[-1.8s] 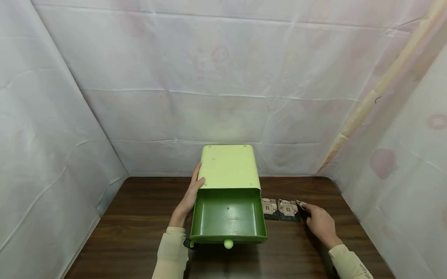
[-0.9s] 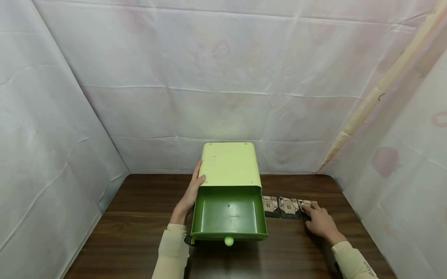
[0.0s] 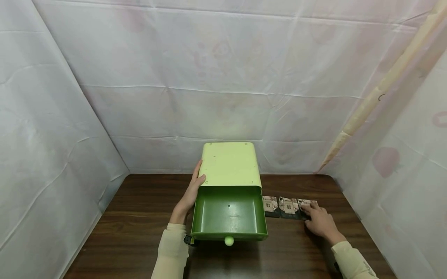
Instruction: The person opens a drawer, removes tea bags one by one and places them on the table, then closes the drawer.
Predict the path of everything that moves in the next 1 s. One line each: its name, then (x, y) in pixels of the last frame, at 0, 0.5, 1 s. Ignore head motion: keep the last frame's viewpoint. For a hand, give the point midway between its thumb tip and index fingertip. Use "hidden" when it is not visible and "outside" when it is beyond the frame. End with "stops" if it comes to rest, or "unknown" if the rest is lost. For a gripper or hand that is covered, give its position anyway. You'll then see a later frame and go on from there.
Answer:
right hand: (305, 215) (304, 209) (298, 203)

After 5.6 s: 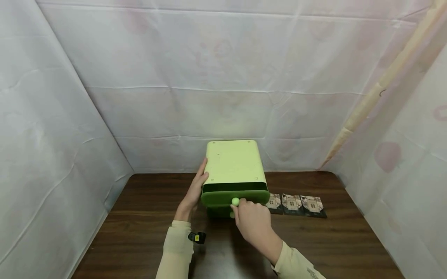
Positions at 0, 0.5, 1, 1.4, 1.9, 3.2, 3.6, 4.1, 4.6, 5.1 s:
green plastic drawer with round knob: (223, 209) (223, 209) (223, 209) (223, 209) (236, 202) (235, 206) (236, 210) (236, 215) (236, 219) (236, 223)
left hand: (204, 165) (208, 170) (210, 175) (216, 181) stops
right hand: (236, 213) (236, 208) (236, 204) (235, 203) (234, 217) (234, 221) (234, 227) (233, 237) (234, 244) (233, 250)

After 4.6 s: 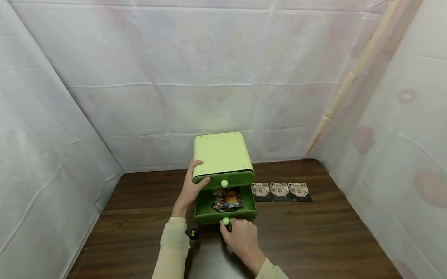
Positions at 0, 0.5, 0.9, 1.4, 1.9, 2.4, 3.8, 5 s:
right hand: (225, 231) (225, 237) (225, 237) (226, 236) (224, 237) (225, 201) (223, 198) (223, 201)

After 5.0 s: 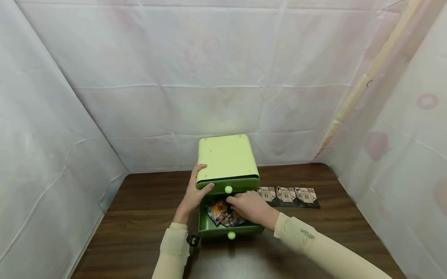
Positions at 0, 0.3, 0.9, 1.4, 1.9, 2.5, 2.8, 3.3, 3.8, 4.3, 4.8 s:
tea bag with orange label: (236, 204) (236, 205) (238, 210) (241, 212) (248, 210) (266, 211) (276, 212) (278, 214) (276, 216) (274, 217) (272, 217)
right hand: (228, 208) (228, 208) (231, 214) (237, 217) (245, 221) (265, 218) (275, 215) (278, 217) (275, 221) (273, 222) (271, 221)

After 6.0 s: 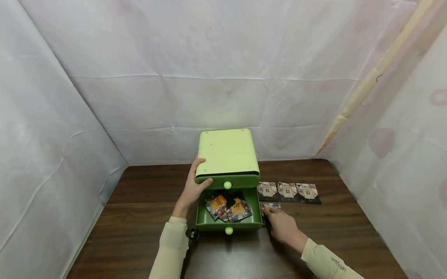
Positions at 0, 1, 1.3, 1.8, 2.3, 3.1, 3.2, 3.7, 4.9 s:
right hand: (267, 218) (268, 218) (270, 210) (265, 196) (239, 211) (219, 214) (218, 215) (219, 208) (218, 209)

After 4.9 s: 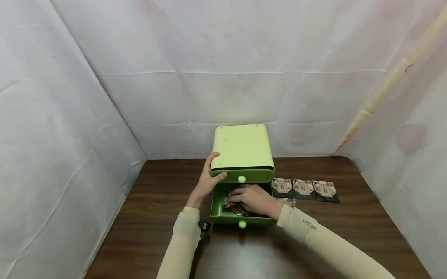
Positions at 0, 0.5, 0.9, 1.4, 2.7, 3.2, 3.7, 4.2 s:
tea bag with orange label: (233, 203) (233, 202) (239, 199) (248, 198) (302, 202) (308, 207) stops
right hand: (231, 203) (234, 203) (239, 202) (250, 203) (306, 207) (312, 213) (311, 214) (307, 217)

